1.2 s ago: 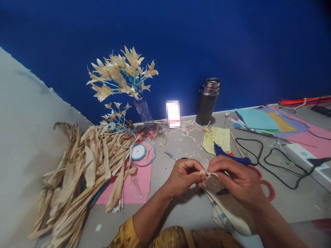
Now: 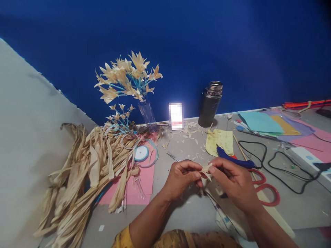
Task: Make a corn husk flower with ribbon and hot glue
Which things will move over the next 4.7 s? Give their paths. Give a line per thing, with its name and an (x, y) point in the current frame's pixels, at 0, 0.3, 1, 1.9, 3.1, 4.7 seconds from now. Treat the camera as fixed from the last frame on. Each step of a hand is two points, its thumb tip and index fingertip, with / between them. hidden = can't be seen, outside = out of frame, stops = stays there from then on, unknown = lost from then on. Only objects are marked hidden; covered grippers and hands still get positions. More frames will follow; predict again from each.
small corn husk flower on a stem: (205, 172) (200, 173) (174, 159) (164, 152) (187, 146) (202, 133)
corn husk petal: hidden hidden (192, 133) (187, 138) (194, 153) (204, 143)
left hand: (205, 175)/(202, 171) (200, 171)/(196, 174) (174, 160)/(172, 166) (167, 155)/(167, 159) (190, 147)/(186, 153) (206, 134)/(200, 139)
right hand: (210, 167)/(210, 176) (207, 168)/(207, 175) (191, 135)/(192, 133) (185, 140)/(189, 144) (190, 157)/(192, 160) (234, 165)/(229, 157)

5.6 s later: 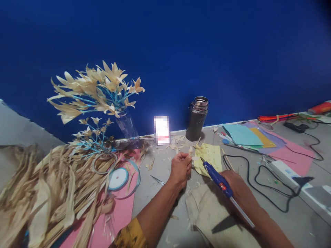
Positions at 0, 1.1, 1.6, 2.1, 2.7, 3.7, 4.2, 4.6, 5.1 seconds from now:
small corn husk flower on a stem: (190, 152) (191, 151) (198, 156) (204, 161) (210, 166) (209, 167) (210, 168) (209, 166) (208, 165)
blue hot glue gun: (219, 180) (218, 176) (217, 184) (227, 190) stops
corn husk petal: (194, 163) (195, 164) (202, 168) (208, 165) (213, 162) (211, 162) stops
left hand: (195, 153)/(187, 157) (196, 154)/(188, 157) (204, 159)/(194, 160) (208, 161)/(201, 163) (215, 167)/(208, 168) (210, 164)/(207, 168) (214, 167)/(210, 172) (213, 165)/(210, 169) (210, 166)/(211, 170)
right hand: (219, 184)/(213, 180) (220, 181)/(217, 180) (212, 170)/(210, 171) (213, 163)/(211, 166) (215, 158)/(215, 160) (213, 157)/(212, 159) (213, 158)/(212, 161) stops

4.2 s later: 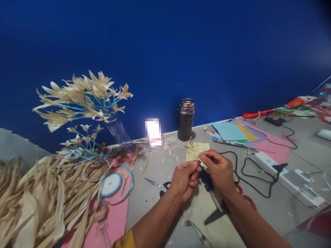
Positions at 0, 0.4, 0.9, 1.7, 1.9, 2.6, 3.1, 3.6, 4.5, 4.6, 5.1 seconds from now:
small corn husk flower on a stem: (199, 164) (198, 163) (196, 161) (204, 167) (205, 168) (206, 170) (205, 170) (205, 170) (204, 170) (204, 170) (205, 174)
corn husk petal: (199, 161) (199, 160) (198, 160) (208, 168) (209, 169) (210, 171) stops
left hand: (201, 162)/(199, 168) (201, 161)/(199, 166) (198, 162)/(200, 167) (202, 169)/(207, 169) (203, 169)/(208, 171) (207, 168)/(206, 171) (205, 167)/(202, 172) (208, 169)/(205, 173) (204, 171)/(205, 171) (204, 170)/(205, 171) (204, 174)/(206, 177)
right hand: (200, 155)/(200, 157) (200, 157)/(200, 158) (200, 157)/(199, 159) (210, 164)/(214, 176) (210, 164)/(214, 176) (215, 167)/(213, 166) (216, 169)/(213, 171) (215, 168)/(212, 171) (212, 168)/(210, 173) (212, 168)/(210, 172) (213, 176)/(211, 178)

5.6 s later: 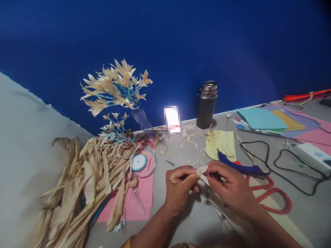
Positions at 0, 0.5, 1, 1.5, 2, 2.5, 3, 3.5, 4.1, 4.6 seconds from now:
small corn husk flower on a stem: (201, 174) (179, 174) (187, 174) (185, 175) (179, 172) (174, 170) (173, 165) (174, 167) (170, 166) (170, 165)
left hand: (201, 172)/(200, 178) (180, 172)/(181, 177) (188, 180)/(188, 170) (182, 174)/(186, 174) (179, 172)/(177, 177) (176, 171)/(175, 175) (176, 168)/(178, 172) (176, 166)/(181, 173) (172, 167)/(176, 171) (172, 168)/(175, 173)
right hand: (206, 174)/(205, 180) (186, 176)/(185, 177) (189, 166)/(194, 176) (185, 167)/(192, 178) (184, 168)/(189, 181) (183, 174)/(188, 186) (185, 172)/(186, 179) (184, 170)/(185, 175) (198, 134)/(200, 136) (187, 129)/(188, 125)

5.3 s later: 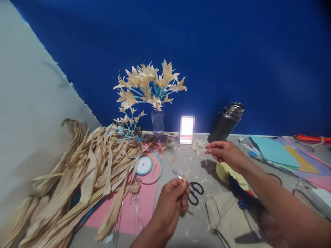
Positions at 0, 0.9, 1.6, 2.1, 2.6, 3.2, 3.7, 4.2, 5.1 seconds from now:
small corn husk flower on a stem: (185, 178) (185, 179) (186, 178) (197, 176) (209, 166) (218, 165) (218, 162) (220, 161) (221, 159)
blue hot glue gun: (241, 193) (241, 193) (241, 193) (241, 193) (246, 194) (243, 192) (259, 198) (256, 200) (256, 200)
corn husk petal: hidden (198, 143) (208, 152) (200, 185) (216, 183) (221, 176) (223, 173) (227, 175) (229, 176)
left hand: (189, 182)/(186, 187) (190, 183)/(187, 188) (192, 183)/(187, 186) (204, 182)/(198, 186) (216, 173)/(210, 176) (223, 168)/(219, 171) (221, 165)/(219, 168) (226, 164)/(220, 166) (228, 162)/(220, 166)
right hand: (207, 151)/(204, 150) (198, 142)/(200, 139) (207, 154)/(207, 151) (208, 194)/(199, 171) (252, 199)/(241, 185) (254, 202)/(242, 188) (258, 203)/(247, 194) (255, 204)/(246, 200) (254, 203)/(248, 202)

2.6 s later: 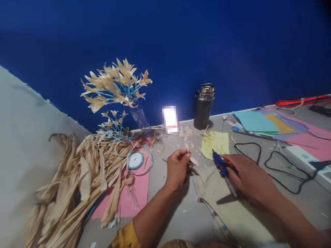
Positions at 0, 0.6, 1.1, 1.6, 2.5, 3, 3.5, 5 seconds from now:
small corn husk flower on a stem: (187, 148) (201, 146) (200, 143) (200, 141) (199, 140) (199, 139) (200, 141) (221, 156)
blue hot glue gun: (221, 165) (223, 165) (232, 166) (229, 168) (229, 168) (230, 167) (229, 168) (235, 166)
corn husk petal: (194, 161) (205, 155) (205, 151) (206, 152) (207, 152) (206, 152) (207, 152) (226, 153)
left hand: (192, 152)/(189, 156) (205, 147)/(202, 151) (203, 145)/(201, 148) (204, 143)/(200, 146) (204, 141)/(200, 146) (202, 140)/(198, 145) (201, 143)/(201, 146) (219, 153)/(221, 155)
right hand: (229, 167)/(221, 158) (235, 170)/(225, 161) (235, 170)/(227, 164) (233, 171)/(227, 170) (232, 170)/(228, 171) (233, 170)/(229, 171) (234, 172)/(229, 170) (222, 157)/(224, 162)

